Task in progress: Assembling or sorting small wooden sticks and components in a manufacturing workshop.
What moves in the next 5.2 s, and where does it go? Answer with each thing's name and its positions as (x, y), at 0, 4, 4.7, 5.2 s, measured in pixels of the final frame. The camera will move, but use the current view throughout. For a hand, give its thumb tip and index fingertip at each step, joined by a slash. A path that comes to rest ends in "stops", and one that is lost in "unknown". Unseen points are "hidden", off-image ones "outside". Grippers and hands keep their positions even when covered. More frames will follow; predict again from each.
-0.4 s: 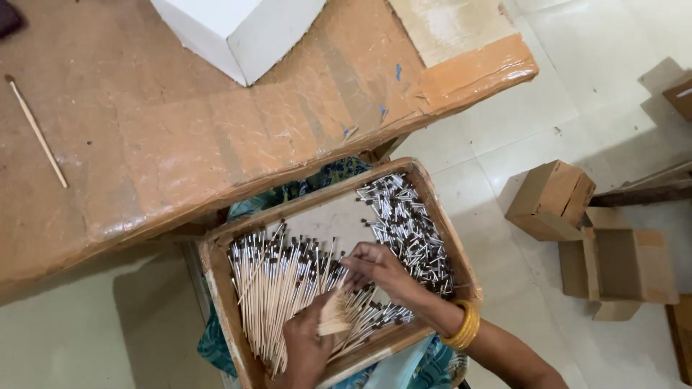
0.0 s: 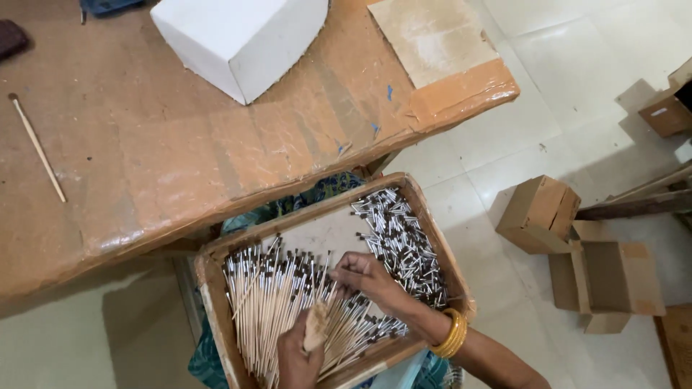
bundle of wooden sticks: (315, 325) hidden (343, 321) (288, 360)
left hand: (320, 327)/(320, 309) (364, 268)/(356, 265) (339, 326)/(342, 299) (316, 331)/(316, 324)
right hand: (339, 266)/(340, 272) (367, 260)/(363, 260) (365, 267)/(366, 273) (351, 248)/(347, 237)

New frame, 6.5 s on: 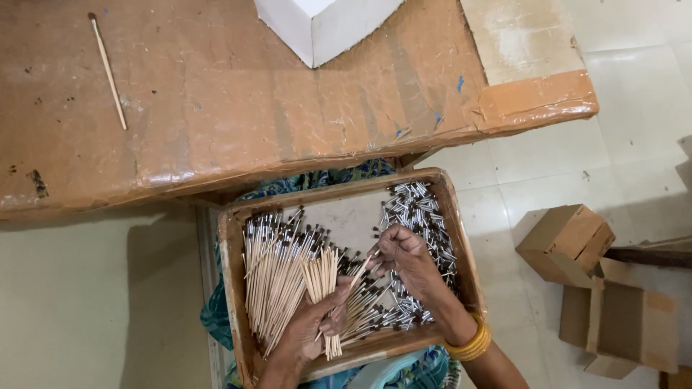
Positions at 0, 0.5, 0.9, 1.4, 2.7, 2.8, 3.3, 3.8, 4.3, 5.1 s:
bundle of wooden sticks: (323, 292) (344, 313) (292, 309) (326, 286) (328, 294) (331, 292) (343, 305) (320, 301) (335, 295) (329, 293)
thin wooden brush handle: (358, 276) (355, 289) hidden hidden hidden hidden hidden hidden hidden hidden
thin wooden brush handle: hidden hidden hidden hidden hidden hidden hidden (346, 285) (366, 283) (367, 281)
left hand: (342, 290)/(353, 292) (340, 319)/(347, 293) (309, 315)/(313, 305) (349, 289)/(356, 280) (347, 291)/(346, 292) (347, 290)/(353, 284) (351, 306)/(353, 297) (342, 298)/(343, 301) (355, 293)/(362, 287) (358, 297)/(363, 291)
right hand: (386, 241)/(383, 244) (371, 258)/(370, 265) (389, 224)/(384, 217) (388, 239)/(384, 243) (391, 232)/(382, 228) (387, 240)/(379, 238) (373, 256)/(370, 262) (383, 226)/(383, 220) (394, 244)/(391, 250) (385, 254)/(385, 257)

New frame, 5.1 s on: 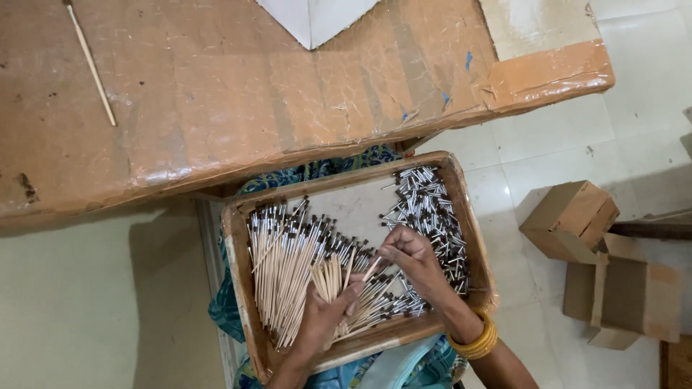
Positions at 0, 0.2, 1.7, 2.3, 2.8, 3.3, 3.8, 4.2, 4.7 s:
bundle of wooden sticks: (329, 286) (356, 306) (314, 302) (293, 302) (325, 285) (330, 281) (303, 293) (324, 285) (324, 286)
thin wooden brush handle: hidden hidden hidden (313, 281) (348, 281) (366, 272) hidden hidden hidden
left hand: (359, 290)/(363, 283) (354, 300)/(354, 281) (326, 305)/(326, 290) (311, 298)/(314, 305) (341, 281)/(349, 277) (357, 287)/(362, 281) (316, 301)/(303, 281) (342, 286)/(323, 281) (349, 288)/(358, 281)
right hand: (386, 246)/(385, 248) (377, 245)/(375, 252) (404, 200)/(393, 189) (389, 201)/(394, 197) (379, 233)/(378, 231) (382, 245)/(384, 249) (377, 198)/(373, 185) (379, 228)/(376, 233) (378, 250)/(376, 253)

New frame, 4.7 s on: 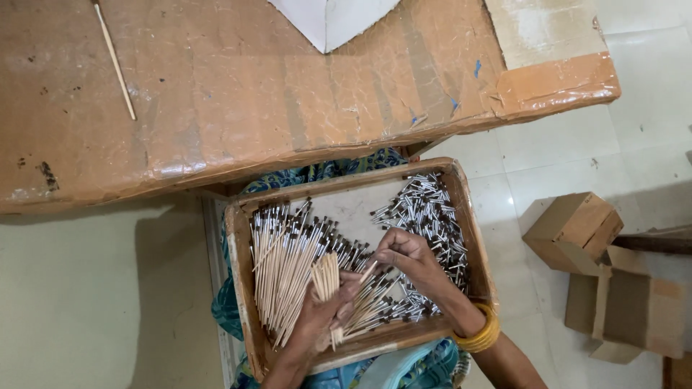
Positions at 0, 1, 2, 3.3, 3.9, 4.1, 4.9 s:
bundle of wooden sticks: (328, 286) (322, 292) (325, 301) (320, 301) (331, 293) (330, 292) (311, 297)
left hand: (352, 289)/(361, 283) (340, 293)/(341, 293) (323, 305)/(328, 291) (325, 313)/(327, 290) (348, 294)/(349, 299) (354, 298)/(356, 295) (327, 294)/(327, 278)
right hand: (382, 253)/(380, 256) (373, 242)/(372, 242) (385, 225)/(374, 216) (382, 226)/(375, 222) (379, 243)/(377, 248) (377, 253)/(377, 259) (387, 212)/(390, 206)

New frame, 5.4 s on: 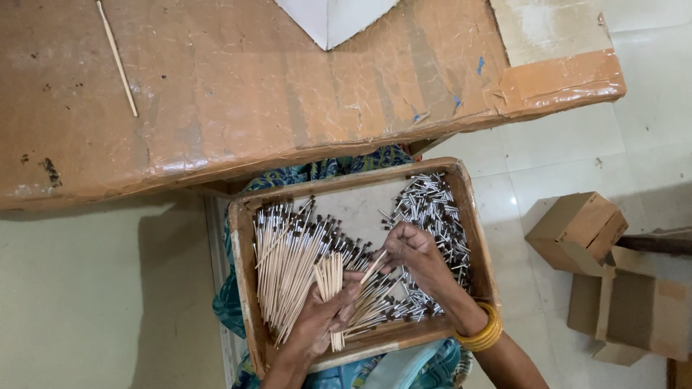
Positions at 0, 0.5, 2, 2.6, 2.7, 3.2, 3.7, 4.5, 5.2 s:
bundle of wooden sticks: (331, 287) (322, 305) (313, 297) (336, 286) (335, 285) (312, 305) (323, 294) (332, 294) (302, 304)
thin wooden brush handle: hidden hidden hidden hidden hidden hidden (351, 278) (366, 280) hidden
left hand: (353, 287)/(356, 279) (326, 310)/(329, 291) (321, 303)/(327, 293) (357, 288)/(353, 294) (359, 290)/(356, 295) (317, 312)/(322, 294) (341, 292)/(339, 295) (352, 294)/(358, 291) (315, 311)/(320, 302)
right hand: (390, 241)/(387, 245) (374, 224)/(380, 221) (404, 208)/(389, 199) (387, 241)/(386, 243) (384, 246)/(384, 249) (374, 218)/(370, 206) (370, 241)/(368, 245) (375, 257)/(376, 259) (410, 194)/(401, 179)

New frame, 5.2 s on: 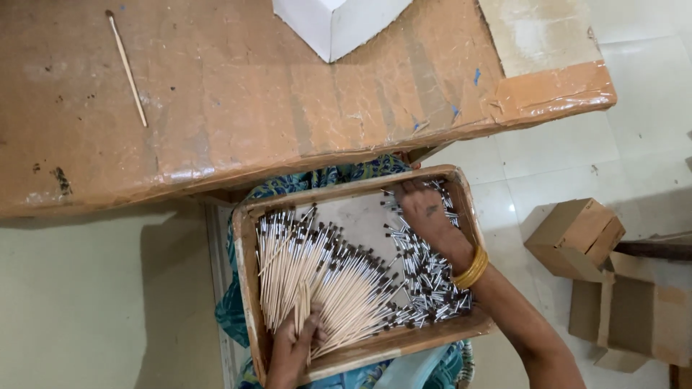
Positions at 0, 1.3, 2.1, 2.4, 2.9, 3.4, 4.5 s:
bundle of wooden sticks: (303, 308) (354, 298) (327, 293) (335, 290) (313, 308) (329, 301) (333, 296)
left hand: (315, 315)/(321, 307) (355, 301)/(358, 284) (341, 294)/(345, 286) (352, 293)/(360, 287) (322, 309)/(322, 298) (340, 304)/(331, 287) (354, 298)/(360, 293)
right hand: (409, 199)/(400, 184) (374, 255)/(375, 262) (379, 233)/(378, 233) (378, 250)/(379, 254) (393, 205)/(386, 190) (392, 208)/(390, 198) (381, 256)/(382, 261)

